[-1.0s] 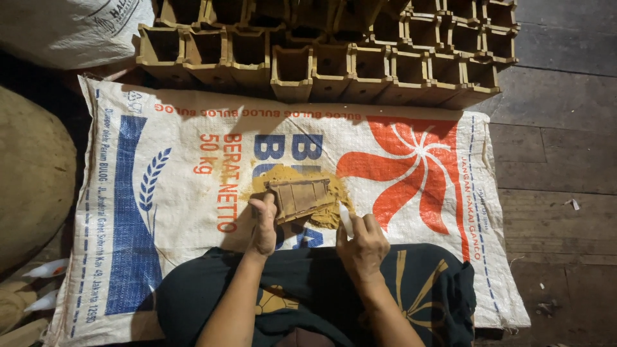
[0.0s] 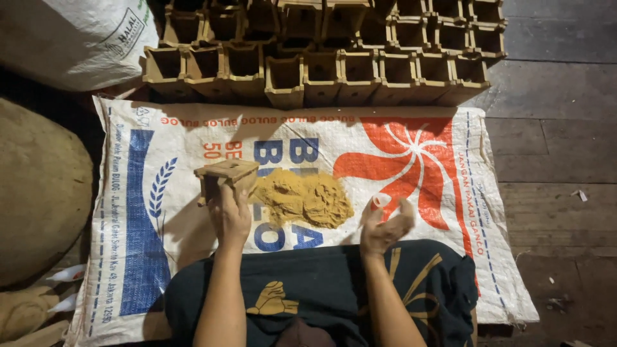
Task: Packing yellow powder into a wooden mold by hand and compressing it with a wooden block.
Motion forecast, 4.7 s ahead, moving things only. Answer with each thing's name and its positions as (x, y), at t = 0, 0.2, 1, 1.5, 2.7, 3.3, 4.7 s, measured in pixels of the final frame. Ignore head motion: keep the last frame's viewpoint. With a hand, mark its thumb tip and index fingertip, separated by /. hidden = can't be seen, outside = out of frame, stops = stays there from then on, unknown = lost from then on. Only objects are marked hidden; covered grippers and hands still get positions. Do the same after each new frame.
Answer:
wooden mold: (228, 181) (233, 187) (296, 216) (295, 217) (299, 218) (294, 213) (291, 210)
small white glue bottle: (380, 202) (377, 200) (377, 200) (377, 200) (377, 200) (376, 199) (323, 209)
left hand: (244, 191)/(235, 195) (235, 196)/(233, 193) (273, 212)/(277, 219) (271, 218)/(276, 211) (282, 214)/(287, 209) (276, 213)/(280, 213) (278, 216)/(279, 200)
right hand: (378, 208)/(394, 198) (336, 210)/(337, 206) (324, 212)/(325, 206) (332, 204)/(330, 198) (315, 214)/(322, 200) (368, 197)/(371, 202) (327, 213)/(329, 207)

